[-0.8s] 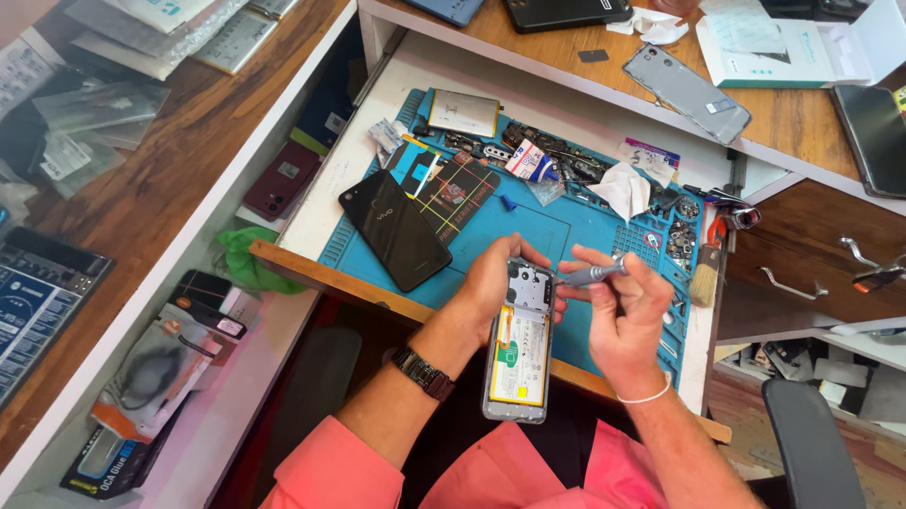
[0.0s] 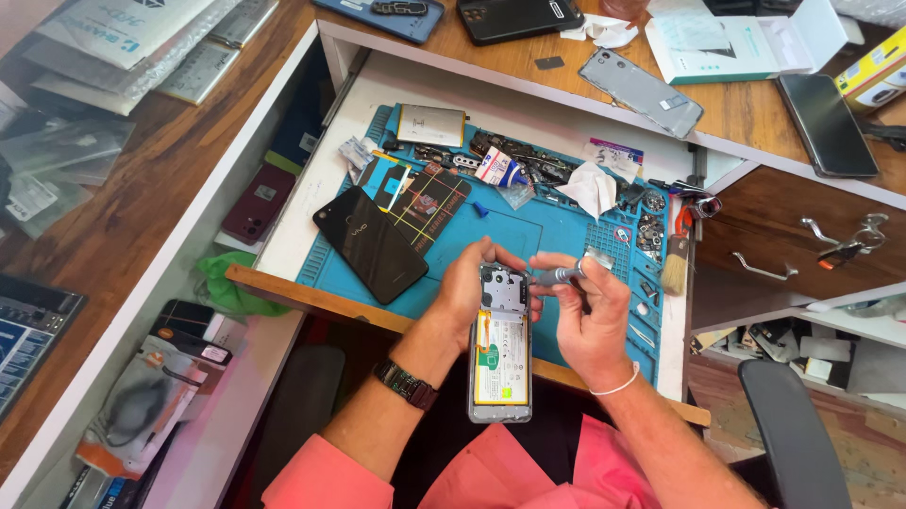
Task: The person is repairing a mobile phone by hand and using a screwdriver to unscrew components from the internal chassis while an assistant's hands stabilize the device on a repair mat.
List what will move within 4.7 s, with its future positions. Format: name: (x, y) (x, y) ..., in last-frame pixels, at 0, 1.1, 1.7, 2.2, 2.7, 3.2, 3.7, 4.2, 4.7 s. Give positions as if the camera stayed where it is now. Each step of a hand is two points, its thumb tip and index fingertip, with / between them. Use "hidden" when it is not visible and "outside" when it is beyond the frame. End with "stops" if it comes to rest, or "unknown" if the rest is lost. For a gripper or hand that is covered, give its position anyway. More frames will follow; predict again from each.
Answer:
small gray precision screwdriver: (553, 276) (560, 286) (561, 270) (676, 258) (684, 224) (667, 230) stops
left hand: (486, 240)/(520, 266) (486, 237)/(520, 270) (489, 236)/(524, 272) (491, 235)/(521, 265) (499, 238)/(527, 272) (502, 227)/(534, 257) (508, 228)/(534, 261) (489, 216)/(543, 249) (475, 215)/(538, 239)
right hand: (558, 283)/(584, 254) (556, 292)/(580, 275) (544, 287)/(571, 251) (659, 260)/(694, 230) (663, 235)/(695, 233) (550, 289)/(549, 265) (548, 280)/(538, 278) (522, 299)/(566, 240) (484, 327)/(519, 251)

